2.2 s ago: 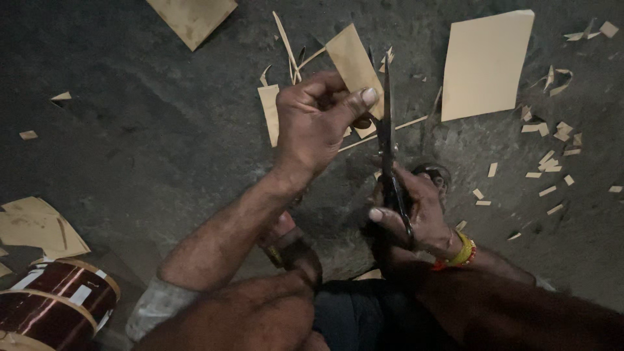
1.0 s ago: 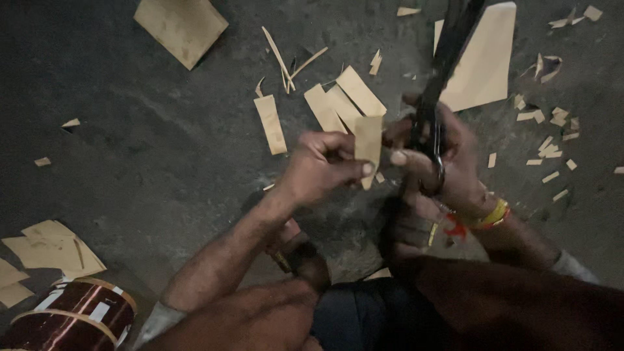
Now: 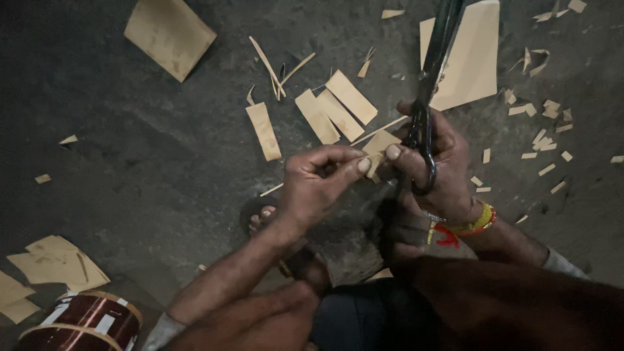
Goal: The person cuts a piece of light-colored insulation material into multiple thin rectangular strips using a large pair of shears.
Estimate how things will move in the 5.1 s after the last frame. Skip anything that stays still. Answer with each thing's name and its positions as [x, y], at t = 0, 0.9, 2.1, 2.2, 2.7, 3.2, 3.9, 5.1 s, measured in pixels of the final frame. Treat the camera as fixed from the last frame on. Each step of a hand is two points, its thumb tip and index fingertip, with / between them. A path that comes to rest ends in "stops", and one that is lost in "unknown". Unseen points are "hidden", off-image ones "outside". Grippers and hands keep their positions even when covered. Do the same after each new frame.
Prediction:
large black metal shears: [426, 88] [424, 90] [399, 156] [383, 163] [379, 157] [376, 157] [419, 74] [416, 91]
folded tan insulation paper strip: [378, 152] [377, 153] [341, 117] [342, 114] [349, 123] [348, 126] [360, 150] [377, 163]
left hand: [363, 167]/[363, 159] [371, 170]/[358, 165] [336, 125]/[346, 122] [336, 119]/[343, 114] [348, 127]/[356, 123] [349, 132]/[357, 124] [354, 161]/[367, 140] [348, 159]/[366, 151]
right hand: [393, 149]/[401, 109] [390, 154]/[399, 113] [391, 220]/[389, 166] [391, 232]/[382, 176] [373, 213]/[374, 166] [371, 209]/[372, 170] [388, 153]/[395, 101] [401, 158]/[385, 128]

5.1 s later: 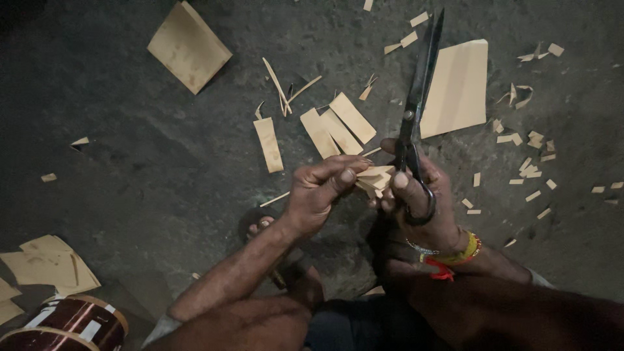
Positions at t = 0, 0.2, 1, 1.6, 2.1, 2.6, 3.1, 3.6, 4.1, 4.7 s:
large black metal shears: [411, 114] [411, 114] [402, 121] [431, 114] [452, 123] [408, 118] [424, 118] [379, 173] [362, 170] [368, 170]
folded tan insulation paper strip: [375, 178] [376, 179] [380, 187] [381, 166] [380, 162] [360, 152] [366, 147] [300, 106] [295, 103] [304, 105]
left hand: [349, 174]/[365, 168] [350, 176]/[366, 170] [357, 184]/[367, 172] [335, 163]/[335, 159] [368, 193]/[371, 182] [363, 200]/[368, 193] [366, 183]/[371, 164] [327, 136]/[323, 121] [329, 133]/[323, 119] [338, 139]/[332, 123]
right hand: [398, 174]/[383, 147] [401, 172]/[385, 149] [389, 189]/[379, 152] [390, 177]/[403, 138] [384, 190]/[412, 142] [385, 183]/[386, 151] [388, 187]/[395, 145] [373, 233]/[372, 179] [357, 230]/[354, 176] [363, 223]/[354, 175]

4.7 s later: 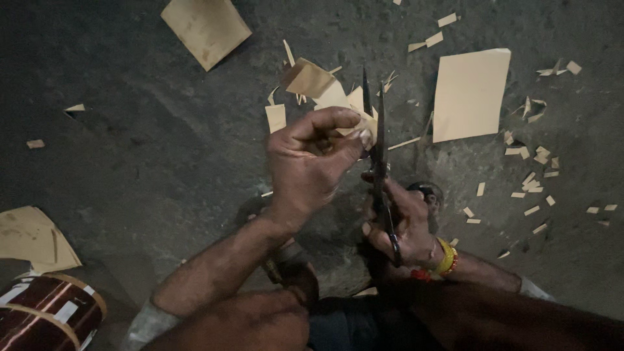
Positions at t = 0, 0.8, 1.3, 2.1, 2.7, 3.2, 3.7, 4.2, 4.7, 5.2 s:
large black metal shears: [380, 171] [372, 177] [368, 169] [365, 173] [426, 125] [411, 133] [409, 129] [447, 120] [442, 128] [438, 126]
folded tan insulation paper strip: [331, 96] [335, 62] [363, 83] [365, 87] [343, 94] [279, 40] stops
folded tan insulation paper strip: [276, 119] [276, 119] [276, 119] [276, 119] [276, 119] [276, 119] [300, 130] [430, 179] [419, 173] [408, 172]
left hand: [361, 136]/[355, 118] [330, 122]/[319, 114] [340, 134]/[333, 138] [340, 138]/[335, 135] [327, 126]/[326, 117] [299, 145]/[266, 119] [290, 157]/[279, 125] [362, 206]/[376, 201] [373, 188]/[379, 197] [373, 190]/[379, 188]
right hand: [369, 225]/[364, 175] [363, 243]/[359, 197] [369, 236]/[362, 184] [366, 225]/[361, 180] [389, 179]/[400, 137] [380, 193]/[390, 154] [380, 194]/[391, 152] [388, 174]/[422, 126] [390, 170]/[426, 140] [394, 162]/[437, 125]

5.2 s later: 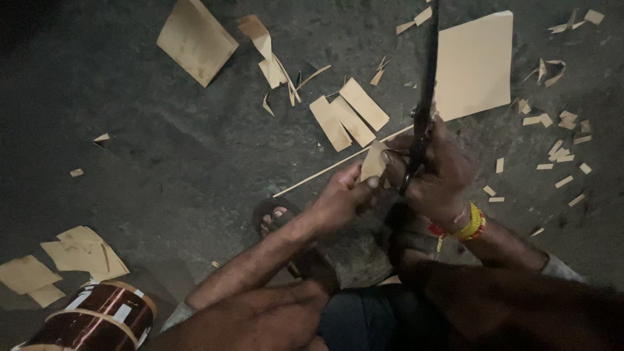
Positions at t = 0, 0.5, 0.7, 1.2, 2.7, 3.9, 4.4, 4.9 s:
large black metal shears: [425, 107] [421, 104] [433, 101] [403, 99] [370, 160] [381, 158] [401, 131] [375, 124]
folded tan insulation paper strip: [373, 164] [367, 159] [328, 140] [339, 136] [261, 107] [317, 119] [322, 134] [327, 179]
left hand: [376, 180]/[384, 177] [375, 172]/[381, 172] [358, 150]/[364, 143] [368, 159]/[376, 130] [323, 108]/[323, 106] [357, 124]/[356, 120] [359, 141]/[355, 137] [366, 188]/[373, 167]
right hand: [386, 151]/[423, 107] [385, 149]/[408, 117] [382, 164]/[400, 132] [379, 170]/[377, 132] [380, 230]/[376, 174] [372, 215]/[374, 177] [380, 185]/[382, 157] [392, 181]/[373, 168]

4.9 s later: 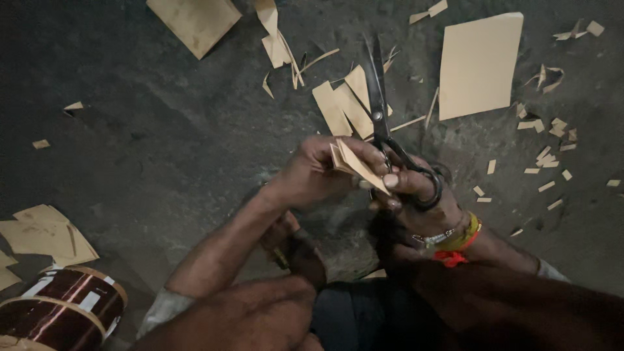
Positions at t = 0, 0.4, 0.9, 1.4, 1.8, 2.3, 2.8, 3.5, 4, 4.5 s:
large black metal shears: [379, 117] [395, 148] [368, 159] [370, 158] [372, 154] [423, 97] [432, 96] [434, 99] [439, 104] [431, 107]
folded tan insulation paper strip: [359, 166] [325, 91] [320, 88] [328, 96] [334, 106] [359, 157] [384, 176] [386, 157] [385, 159] [378, 166]
left hand: [366, 183]/[375, 161] [340, 111]/[335, 112] [336, 107]/[330, 113] [343, 114]/[332, 122] [348, 123]/[344, 120] [361, 173]/[360, 164] [365, 206]/[382, 191] [368, 168]/[368, 162] [382, 181]/[367, 163] [373, 171]/[352, 171]
right hand: [392, 177]/[372, 162] [388, 208]/[384, 169] [366, 223]/[363, 170] [368, 216]/[370, 168] [363, 214]/[363, 170] [387, 160]/[400, 112] [397, 149]/[412, 109] [399, 157]/[407, 119] [401, 160]/[417, 115] [394, 171]/[407, 124]

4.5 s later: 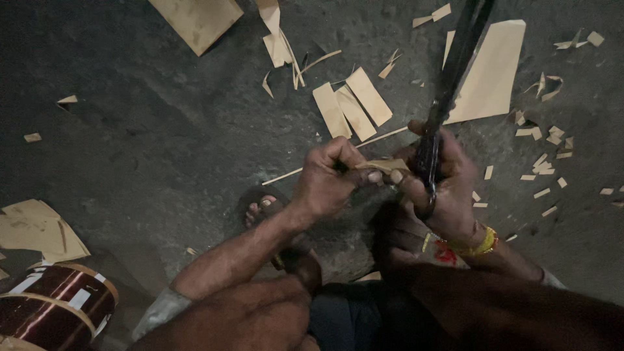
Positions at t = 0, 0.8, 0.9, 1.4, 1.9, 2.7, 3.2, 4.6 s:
large black metal shears: [439, 109] [427, 103] [416, 132] [382, 159] [388, 154] [410, 141] [449, 103] [427, 108]
folded tan insulation paper strip: [382, 167] [375, 146] [359, 129] [353, 119] [367, 120] [364, 129] [384, 163] [387, 177]
left hand: [377, 172]/[355, 171] [371, 149]/[377, 145] [355, 133]/[361, 129] [354, 122]/[359, 117] [368, 122]/[374, 120] [361, 137]/[369, 122] [357, 159]/[380, 161] [362, 173]/[376, 167]
right hand: [398, 172]/[413, 126] [395, 168]/[407, 131] [395, 192]/[397, 150] [376, 223]/[381, 168] [376, 209]/[381, 182] [380, 189]/[392, 159] [400, 163]/[424, 113] [410, 170]/[397, 142]

